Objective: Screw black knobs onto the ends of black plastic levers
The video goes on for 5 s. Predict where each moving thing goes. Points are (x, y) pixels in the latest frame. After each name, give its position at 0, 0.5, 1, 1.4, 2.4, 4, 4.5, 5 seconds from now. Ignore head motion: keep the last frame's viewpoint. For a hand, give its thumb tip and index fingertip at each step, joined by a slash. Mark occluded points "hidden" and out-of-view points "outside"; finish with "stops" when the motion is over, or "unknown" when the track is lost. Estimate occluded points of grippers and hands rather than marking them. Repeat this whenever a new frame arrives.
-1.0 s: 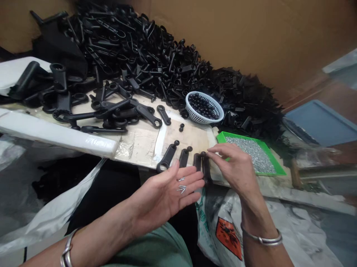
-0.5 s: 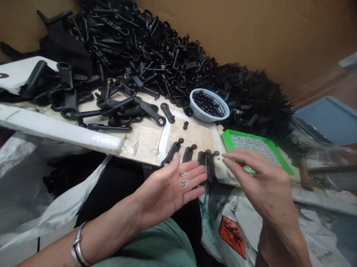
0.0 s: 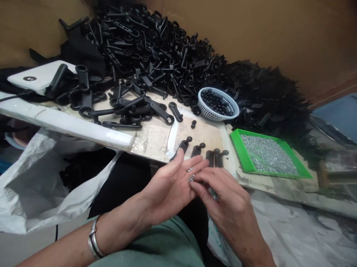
handful of small silver screws: (191, 176) (189, 180) (185, 177) (184, 175) (177, 166) (157, 153) (261, 146) hidden
left hand: (182, 149)/(202, 158) (180, 151)/(202, 159) (177, 148)/(198, 157) (175, 148)/(197, 155) (162, 143)/(187, 148) (148, 133)/(167, 135) (286, 119)/(273, 133) unknown
right hand: (197, 183)/(194, 184) (217, 156)/(217, 159) (207, 144)/(208, 146) (217, 145)/(215, 147) (187, 176)/(185, 183) (218, 138)/(217, 140) (283, 194)/(277, 191) (279, 189)/(276, 186)

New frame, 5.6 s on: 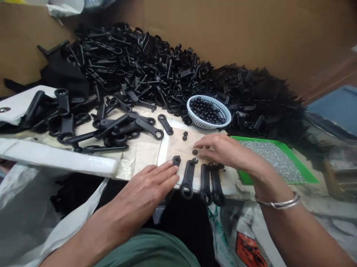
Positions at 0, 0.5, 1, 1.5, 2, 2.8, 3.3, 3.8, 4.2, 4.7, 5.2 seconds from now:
small black knob: (195, 152) (201, 148) (182, 156) (179, 157) stops
left hand: (159, 191)/(185, 179) (161, 189)/(188, 181) (161, 192)/(185, 186) (164, 193)/(184, 184) (166, 190)/(183, 184) (167, 190)/(181, 186) (165, 193)/(180, 188) (163, 190)/(180, 186) (164, 190)/(180, 187) (164, 192)/(181, 187) (152, 188)/(181, 181)
right hand: (201, 152)/(195, 151) (203, 151)/(198, 149) (185, 158)/(183, 158) (192, 163)/(184, 163) (191, 168)/(181, 167) (179, 161)/(181, 162) (182, 162)/(181, 154) (179, 158)/(176, 160) (178, 159)/(176, 160) (189, 156)/(185, 152) (205, 150)/(204, 152)

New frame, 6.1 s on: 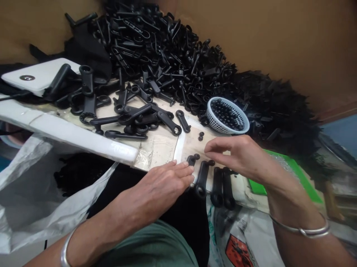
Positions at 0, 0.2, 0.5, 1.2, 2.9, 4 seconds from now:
left hand: (177, 183)/(196, 184) (180, 183)/(196, 184) (179, 183)/(196, 183) (172, 179)/(199, 181) (218, 212)/(238, 203) (215, 217)/(237, 206)
right hand: (210, 153)/(210, 157) (205, 154)/(202, 159) (204, 154)/(200, 159) (241, 167)/(236, 164) outside (333, 148)/(339, 149)

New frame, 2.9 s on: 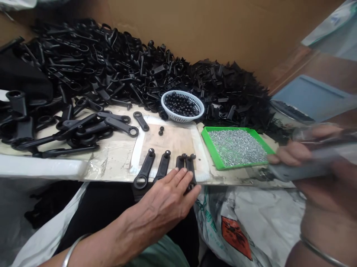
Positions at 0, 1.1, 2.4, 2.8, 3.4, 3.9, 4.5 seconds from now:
grey electric screwdriver: (318, 159) (264, 117) (255, 113) (269, 127) (254, 123) (245, 119) (233, 118)
left hand: (182, 200)/(199, 186) (184, 206)/(198, 189) (186, 207)/(198, 187) (188, 206)/(198, 186) (184, 217)/(195, 193) (187, 214)/(198, 192) (187, 210)/(197, 189)
right hand: (322, 145)/(291, 131) (228, 113)/(234, 112) (215, 119)/(220, 111) (228, 121)/(230, 134) (214, 115)/(218, 137) (203, 123)/(216, 134) (190, 132)/(202, 129)

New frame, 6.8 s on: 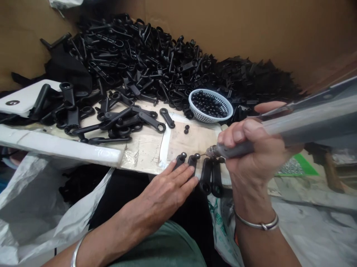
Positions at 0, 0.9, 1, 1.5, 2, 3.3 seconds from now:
grey electric screwdriver: (298, 128) (273, 122) (271, 120) (268, 118) (257, 122) (225, 121)
right hand: (243, 122)/(265, 110) (221, 119)/(230, 132) (220, 119)/(229, 131) (216, 127)/(226, 128) (218, 122)/(234, 105) (191, 126)/(203, 118)

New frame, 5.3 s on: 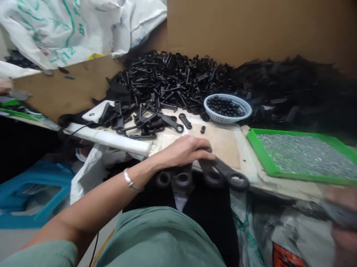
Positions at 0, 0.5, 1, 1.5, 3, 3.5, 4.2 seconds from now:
bunch of four black plastic levers: (201, 173) (115, 182) hidden hidden hidden hidden hidden
black plastic lever: (185, 121) (185, 121) (185, 121) (179, 114) (234, 166) (224, 162) hidden
black plastic lever: (172, 123) (172, 123) (174, 126) (179, 120) (222, 161) (212, 164) hidden
left hand: (212, 157)/(202, 157) (124, 170)/(124, 166) (166, 128)/(168, 132) (174, 121)/(182, 107) (225, 184)/(226, 183) (151, 136)/(153, 138) (138, 130)/(141, 128)

